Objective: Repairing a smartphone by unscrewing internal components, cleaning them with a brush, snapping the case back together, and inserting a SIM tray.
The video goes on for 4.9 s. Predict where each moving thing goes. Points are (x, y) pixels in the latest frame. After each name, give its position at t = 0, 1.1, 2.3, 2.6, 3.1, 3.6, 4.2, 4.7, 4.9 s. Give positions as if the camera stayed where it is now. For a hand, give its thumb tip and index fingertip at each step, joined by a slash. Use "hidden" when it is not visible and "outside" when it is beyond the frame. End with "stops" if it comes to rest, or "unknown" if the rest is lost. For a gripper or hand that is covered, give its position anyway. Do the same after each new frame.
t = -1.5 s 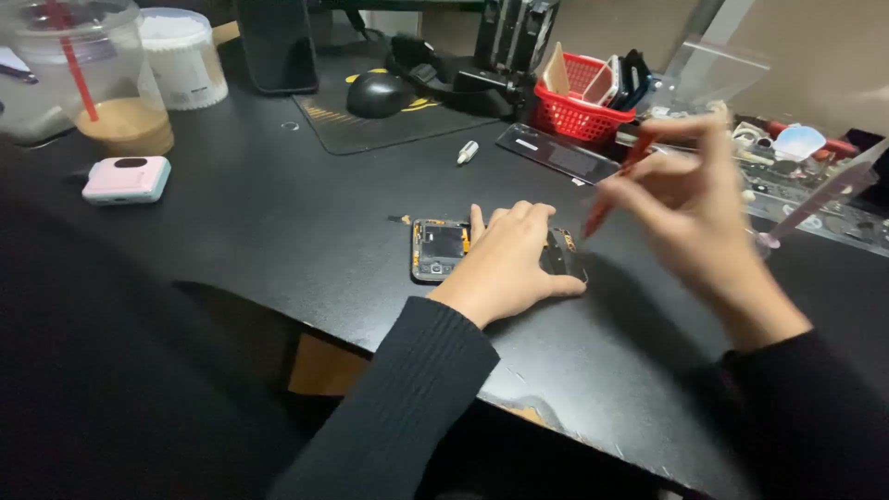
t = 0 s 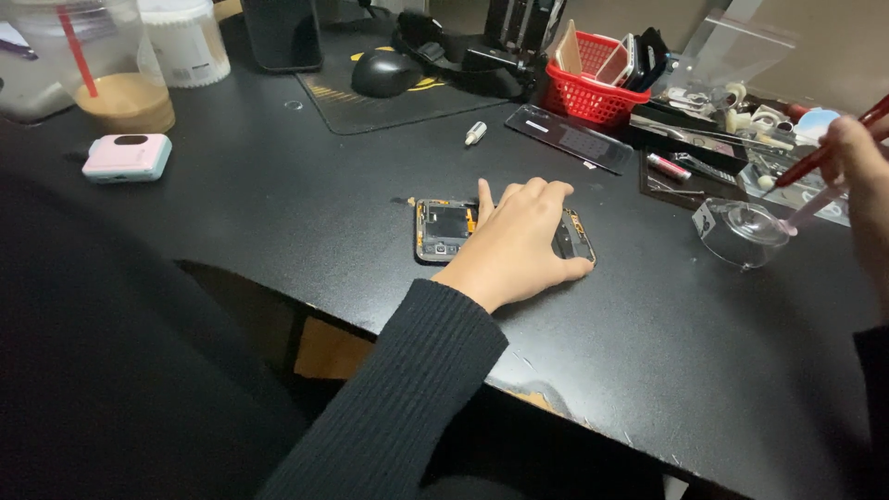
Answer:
red precision screwdriver: (825, 150) (672, 154) (670, 152) (672, 154) (655, 176) (644, 182) stops
left hand: (592, 267)/(570, 196) (593, 199)/(591, 198) (571, 209)/(570, 224) (586, 218)/(583, 234) (581, 248)/(602, 266) (571, 248)/(595, 276) (597, 282)/(565, 185) (589, 272)/(560, 211) (589, 272)/(559, 208)
right hand: (840, 122)/(844, 142) (683, 141)/(730, 124) (667, 140)/(750, 114) (673, 141)/(749, 105) (647, 172)/(704, 118) (633, 188)/(683, 131) (651, 184)/(675, 137) (628, 189)/(689, 137) (623, 193)/(690, 134)

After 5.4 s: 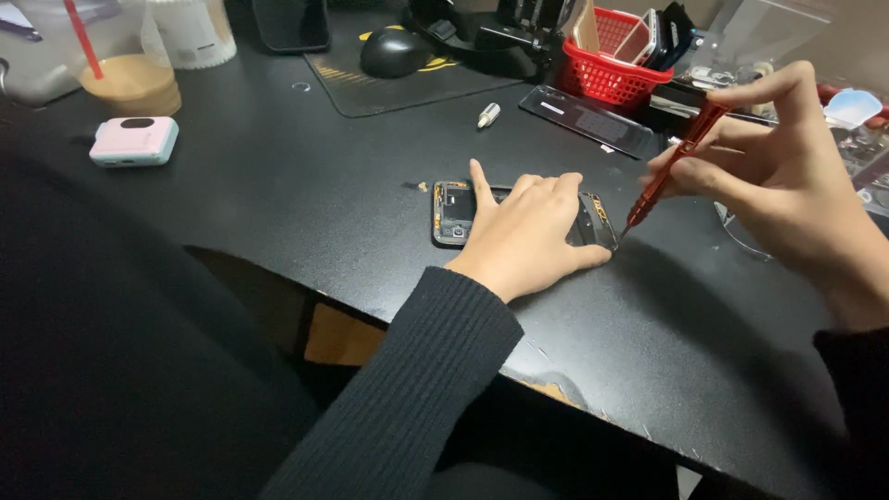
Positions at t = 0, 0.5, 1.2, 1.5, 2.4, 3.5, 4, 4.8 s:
left hand: (611, 255)/(573, 198) (610, 258)/(571, 210) (600, 259)/(573, 212) (604, 259)/(570, 215) (606, 260)/(573, 177) stops
right hand: (679, 168)/(723, 111) (658, 168)/(710, 110) (657, 170)/(731, 114) (661, 176)/(717, 116) (663, 173)/(746, 125) (655, 183)/(725, 121) (672, 179)/(711, 115) (645, 181)/(718, 116)

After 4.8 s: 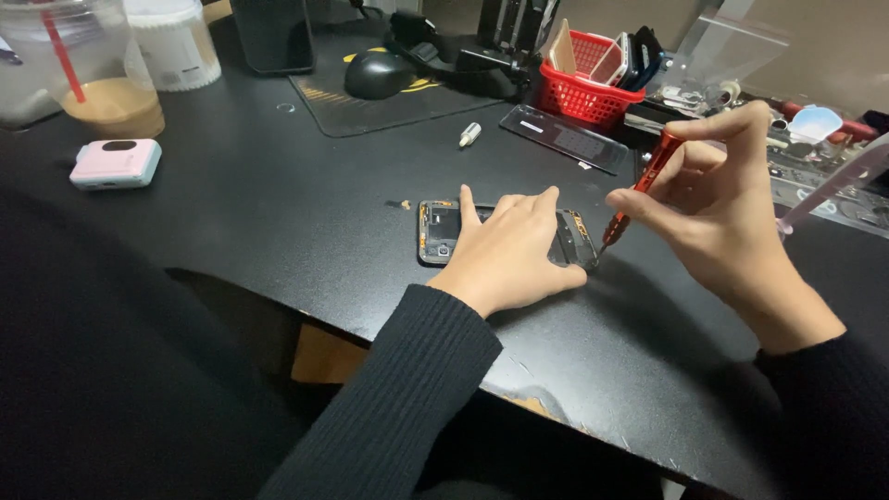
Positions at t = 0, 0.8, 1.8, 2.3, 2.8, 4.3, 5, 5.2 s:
right hand: (614, 199)/(677, 139) (624, 204)/(672, 139) (636, 201)/(677, 138) (625, 202)/(678, 137) (639, 196)/(673, 139) (637, 207)/(683, 143) (650, 201)/(684, 150) (645, 206)/(685, 147)

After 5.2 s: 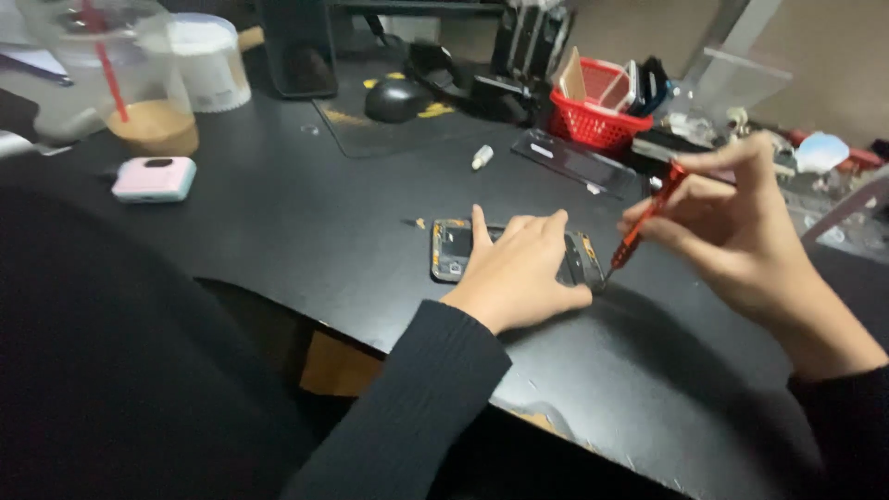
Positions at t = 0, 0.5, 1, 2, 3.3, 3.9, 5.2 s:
red precision screwdriver: (645, 221) (640, 226) (646, 218) (663, 218) (656, 198) (653, 197) (636, 190)
left hand: (590, 293)/(561, 213) (591, 295)/(560, 214) (592, 292)/(562, 215) (594, 288)/(565, 210) (594, 288)/(566, 260) stops
right hand: (651, 230)/(689, 175) (622, 237)/(690, 185) (648, 226)/(683, 176) (647, 203)/(711, 176) (653, 181)/(709, 159) (651, 183)/(703, 160) (621, 187)/(674, 145)

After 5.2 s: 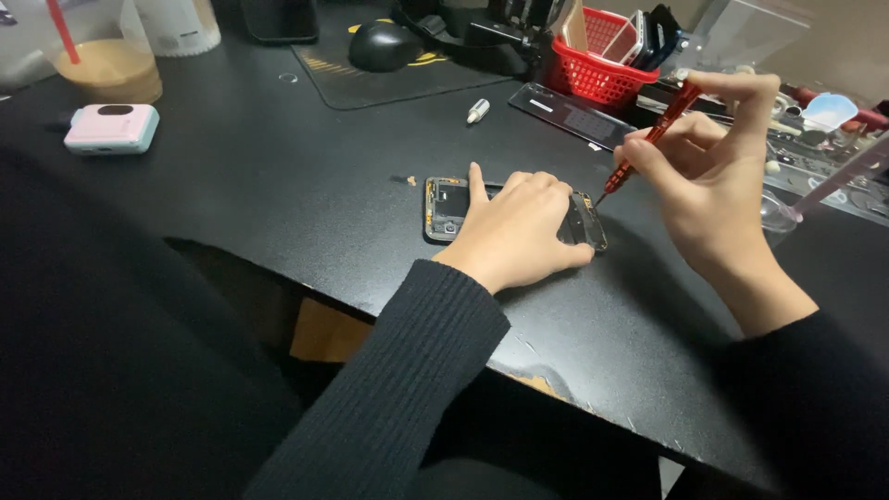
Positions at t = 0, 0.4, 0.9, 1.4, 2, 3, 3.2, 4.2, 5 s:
red precision screwdriver: (646, 143) (648, 144) (652, 143) (657, 144) stops
right hand: (629, 140)/(691, 91) (644, 148)/(684, 94) (623, 152)/(694, 87) (630, 149)/(701, 95) (631, 152)/(703, 97) (644, 152)/(709, 95) (642, 153)/(706, 97) (645, 156)/(696, 98) (630, 155)/(690, 84)

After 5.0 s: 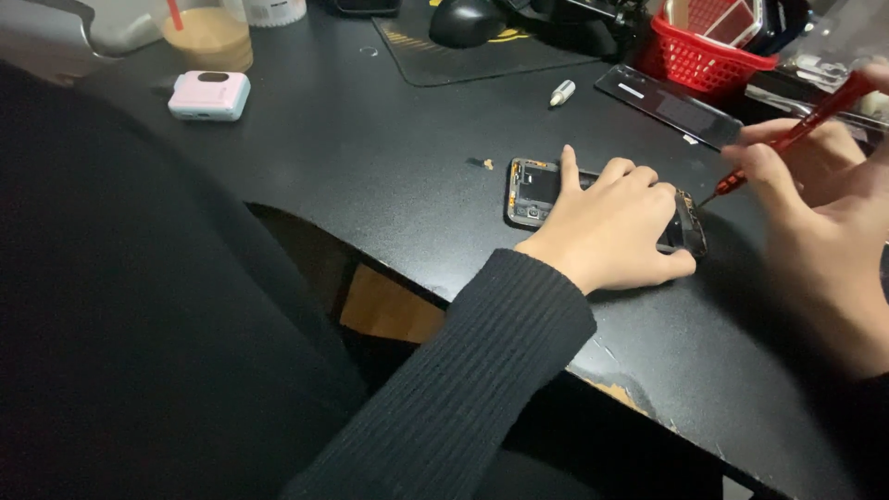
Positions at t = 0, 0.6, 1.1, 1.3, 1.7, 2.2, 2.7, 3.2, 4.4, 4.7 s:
red precision screwdriver: (786, 140) (782, 139) (790, 137) (792, 137) (798, 140) (796, 138) (795, 142) (786, 138) (788, 144) (772, 154)
right hand: (745, 148)/(843, 66) (755, 147)/(851, 70) (775, 140)/(870, 73) (774, 139)/(874, 75) (787, 138)/(886, 78) (779, 142)/(874, 85) (759, 143)/(874, 84) (781, 150)/(859, 81) (764, 155)/(861, 75) (748, 167)/(842, 80)

